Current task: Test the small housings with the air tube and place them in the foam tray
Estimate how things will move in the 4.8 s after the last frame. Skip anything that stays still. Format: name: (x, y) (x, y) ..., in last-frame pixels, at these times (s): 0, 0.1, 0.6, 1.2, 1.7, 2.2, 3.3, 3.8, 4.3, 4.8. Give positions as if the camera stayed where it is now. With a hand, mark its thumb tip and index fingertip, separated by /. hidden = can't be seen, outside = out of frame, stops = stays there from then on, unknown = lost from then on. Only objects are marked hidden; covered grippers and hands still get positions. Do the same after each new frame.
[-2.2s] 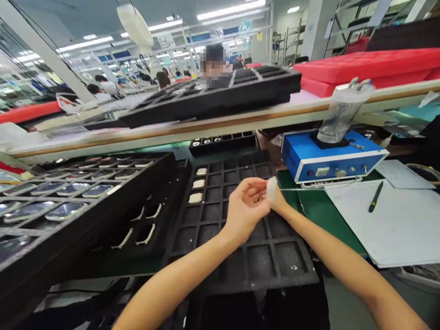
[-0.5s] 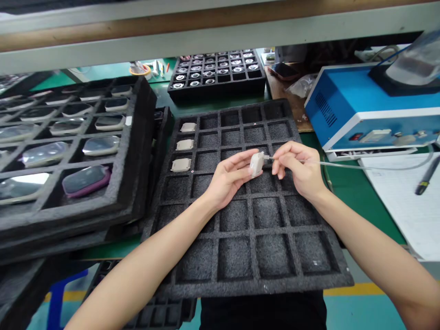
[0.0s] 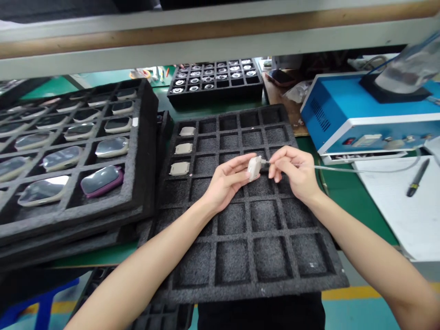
clear air tube: (340, 170) (338, 170) (333, 169) (331, 169) (332, 169) (332, 169) (331, 169) (332, 169) (332, 169) (354, 179)
right hand: (273, 162)/(271, 165) (274, 162)/(271, 165) (274, 163)/(272, 164) (273, 163)/(271, 165) (274, 163)/(271, 165) (273, 163)/(271, 164) (274, 164)/(271, 165) (273, 164)/(270, 165) (273, 164)/(270, 165) (290, 154)/(289, 155)

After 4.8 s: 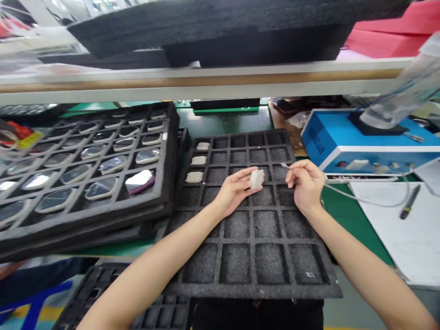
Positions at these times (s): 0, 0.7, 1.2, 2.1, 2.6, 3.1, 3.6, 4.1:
small beige housing: (256, 180) (188, 192) (191, 198) (186, 201) stops
clear air tube: (347, 195) (335, 187) (328, 184) (333, 203) (333, 203) (333, 203) (333, 203) hidden
black foam tray with watch housings: (230, 20) (230, 20) (230, 20) (230, 20) (230, 20) (240, 12) outside outside
left hand: (254, 183)/(258, 169) (183, 187)/(192, 183) (184, 196)/(189, 192) outside outside outside unknown
right hand: (290, 170)/(289, 170) (285, 174)/(283, 174) (282, 176)/(279, 175) (304, 150)/(295, 162) outside outside unknown

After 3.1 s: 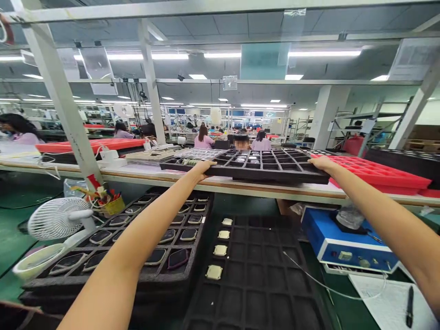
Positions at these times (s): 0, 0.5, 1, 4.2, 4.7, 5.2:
clear air tube: (337, 292) (337, 292) hidden (319, 261) (298, 253) (280, 247)
black foam tray with watch housings: (265, 164) (237, 154) (136, 280) (175, 226) stops
left hand: (217, 158)/(217, 160) (161, 160)/(166, 156) outside outside (88, 236)/(82, 236) (128, 240)/(118, 238)
right hand: (307, 152)/(314, 155) (311, 146)/(314, 154) (250, 254)/(245, 233) (286, 250)/(285, 249) unknown

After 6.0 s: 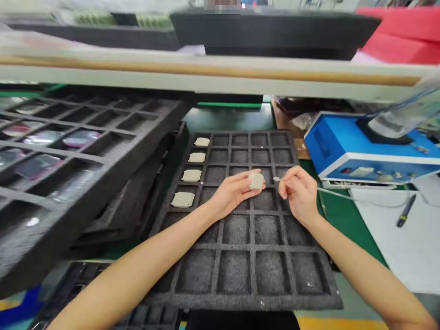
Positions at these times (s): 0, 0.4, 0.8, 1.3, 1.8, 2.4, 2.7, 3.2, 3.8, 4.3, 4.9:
small beige housing: (256, 181) (247, 183) (245, 186) (254, 183) (260, 191) stops
clear air tube: (344, 196) (335, 195) (340, 192) (344, 195) (319, 193) (308, 192) (307, 192) (307, 192) (307, 192) (306, 192) (340, 193)
left hand: (252, 180)/(259, 172) (258, 190)/(261, 180) (250, 193)/(254, 188) (264, 196)/(259, 182) (268, 203)/(268, 184) (269, 204)/(269, 186) stops
right hand: (285, 180)/(288, 182) (281, 184)/(281, 184) (279, 183)/(279, 184) (281, 183)/(281, 184) (276, 189)/(277, 192) (273, 188)/(274, 192) (274, 189)/(275, 192) (274, 188)/(274, 193) (274, 188)/(274, 193) (275, 190)/(274, 192) (276, 194)/(276, 193)

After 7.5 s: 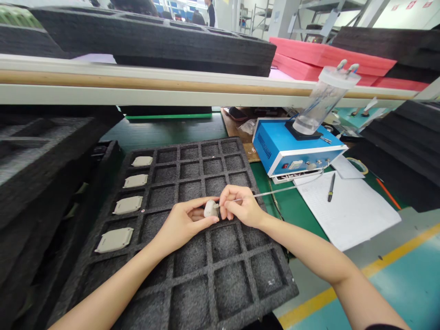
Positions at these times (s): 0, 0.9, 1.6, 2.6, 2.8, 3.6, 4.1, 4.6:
small beige housing: (211, 210) (132, 220) (108, 286) (101, 285) stops
clear air tube: (276, 191) (279, 195) (270, 196) (274, 194) (280, 195) (289, 198) (262, 198) (257, 199)
left hand: (219, 218)/(220, 200) (131, 224)/(139, 210) (87, 309)/(102, 273) outside outside (204, 198)/(214, 188) (212, 199)/(218, 188) (213, 199)/(217, 188)
right hand: (227, 208)/(223, 205) (233, 195)/(232, 196) (230, 197)/(229, 199) (226, 200)/(226, 203) (225, 201)/(226, 204) (232, 200)/(230, 204) (224, 198)/(225, 203) (223, 198)/(223, 203)

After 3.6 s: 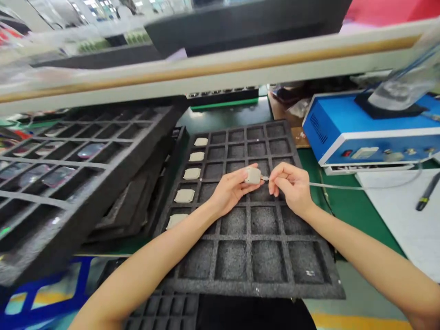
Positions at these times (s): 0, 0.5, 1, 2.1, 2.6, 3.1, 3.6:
clear air tube: (347, 187) (310, 182) (303, 182) (301, 182) (327, 181) (332, 182) (332, 181)
left hand: (247, 174)/(257, 168) (255, 177)/(260, 168) (255, 177)/(259, 168) (257, 178)/(260, 169) stops
right hand: (274, 181)/(272, 183) (267, 177)/(267, 182) (266, 178)/(265, 181) (266, 177)/(266, 182) (269, 180)/(269, 180) stops

